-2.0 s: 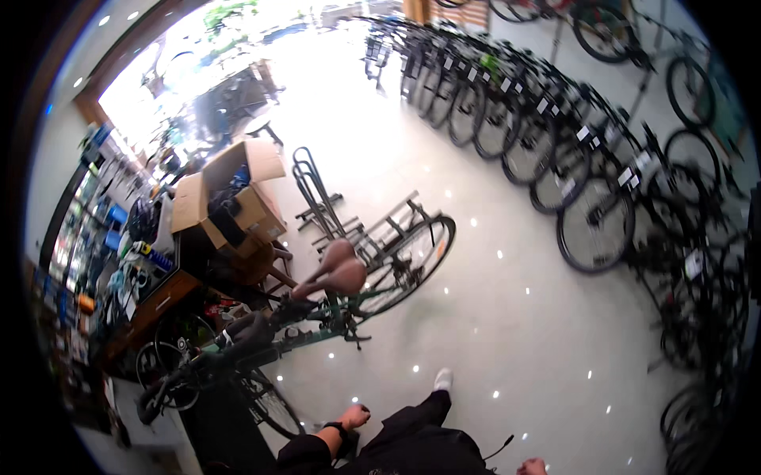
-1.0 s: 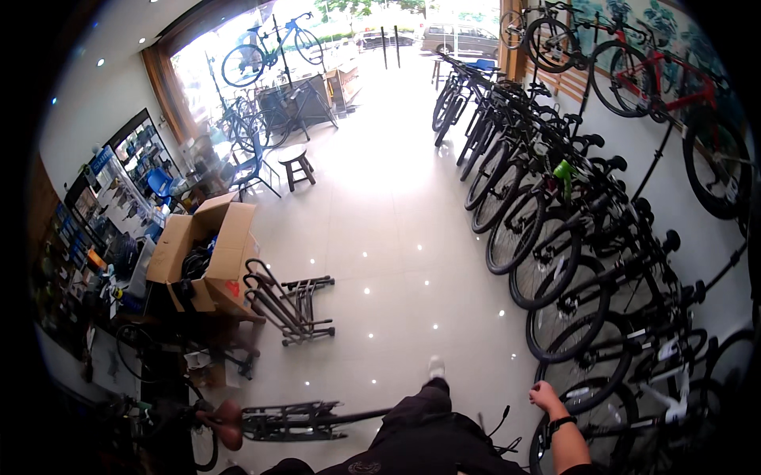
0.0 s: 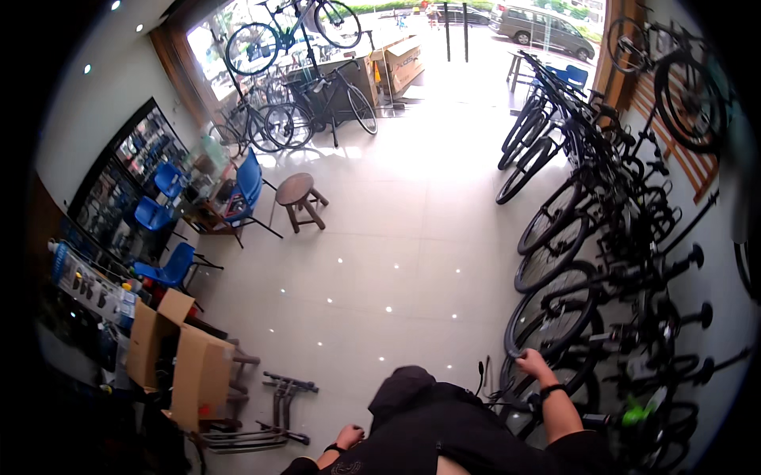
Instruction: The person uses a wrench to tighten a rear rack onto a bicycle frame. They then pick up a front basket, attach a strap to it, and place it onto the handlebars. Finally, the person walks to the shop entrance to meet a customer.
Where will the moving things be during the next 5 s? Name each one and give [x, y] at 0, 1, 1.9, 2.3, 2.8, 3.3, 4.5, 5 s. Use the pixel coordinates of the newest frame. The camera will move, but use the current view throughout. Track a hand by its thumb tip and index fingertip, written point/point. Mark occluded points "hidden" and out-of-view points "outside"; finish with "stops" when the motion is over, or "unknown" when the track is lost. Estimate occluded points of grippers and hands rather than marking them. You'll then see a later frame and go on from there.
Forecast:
glass door with long metal handle: [492, 47] [492, 47] [492, 47] [480, 26] [478, 26] [486, 29] [495, 37] hidden
left hand: [361, 432]/[362, 434] [393, 168]/[392, 172] [433, 48]/[432, 48] [463, 30]/[458, 28] [460, 30]/[457, 28] [472, 27]/[468, 24] [421, 45]/[420, 46] [414, 44]/[413, 44]
right hand: [516, 360]/[518, 360] [511, 198]/[510, 201] [504, 110]/[504, 112] [510, 89]/[510, 91] [498, 83]/[498, 84] [488, 63]/[489, 64] [475, 53]/[477, 56] [460, 53]/[460, 55]

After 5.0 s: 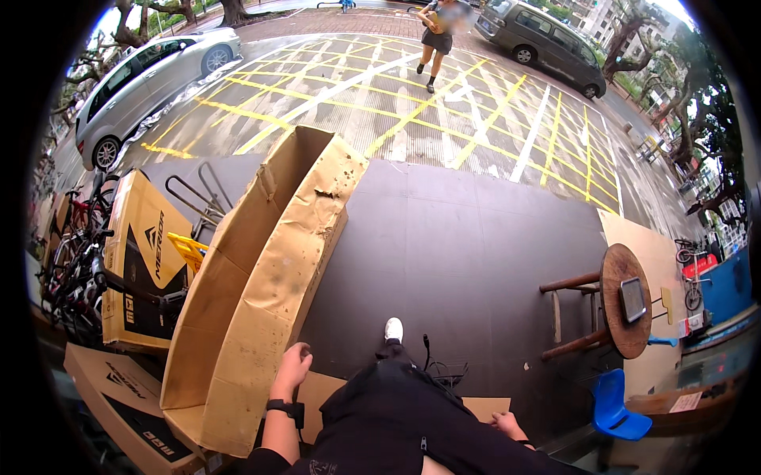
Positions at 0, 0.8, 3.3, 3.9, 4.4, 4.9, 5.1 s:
left hand: [309, 356]/[307, 347] [320, 284]/[316, 280] unknown
right hand: [493, 413]/[490, 417] [478, 311]/[479, 315] [545, 106]/[549, 98] [579, 110]/[578, 112] [487, 181]/[491, 184] [472, 220]/[475, 222] [470, 227]/[474, 230]

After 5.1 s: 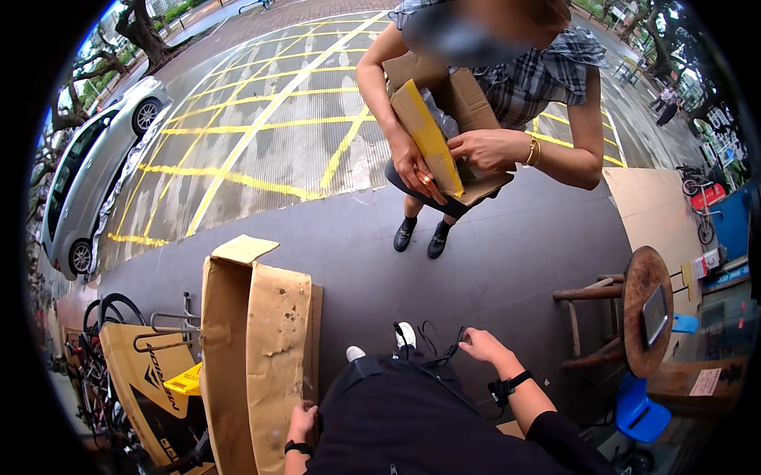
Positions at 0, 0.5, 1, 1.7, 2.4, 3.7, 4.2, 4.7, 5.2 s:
left hand: [316, 407]/[313, 404] [312, 409]/[310, 406] [314, 411]/[312, 408] [313, 409]/[312, 406] [314, 411]/[312, 408] [322, 404]/[323, 404] [320, 400]/[320, 399] [292, 407]/[288, 402] unknown
right hand: [462, 343]/[467, 338] [459, 340]/[464, 334] [453, 345]/[459, 338] [452, 342]/[457, 334] [448, 341]/[454, 334] [441, 336]/[447, 329] [442, 336]/[449, 329] [441, 324]/[445, 319] [426, 296]/[427, 291]

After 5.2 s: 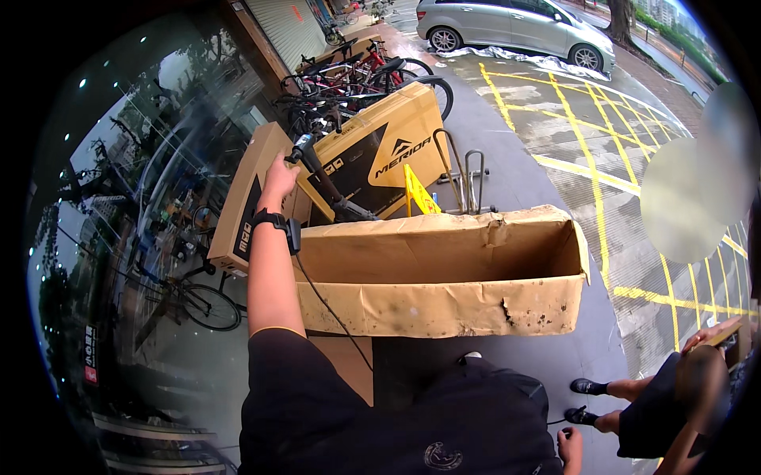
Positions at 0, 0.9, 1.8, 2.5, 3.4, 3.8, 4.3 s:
left hand: [295, 170]/[285, 148] [345, 116]/[335, 91] [332, 121]/[325, 100] [311, 152]/[301, 134] [324, 131]/[312, 108] [341, 146]/[326, 126] [423, 324]/[424, 316]
right hand: [561, 433]/[564, 433] [550, 437]/[554, 436] [544, 435]/[548, 436] [549, 432]/[552, 434] [558, 419]/[564, 417] [555, 420]/[560, 417] [551, 431]/[553, 428]

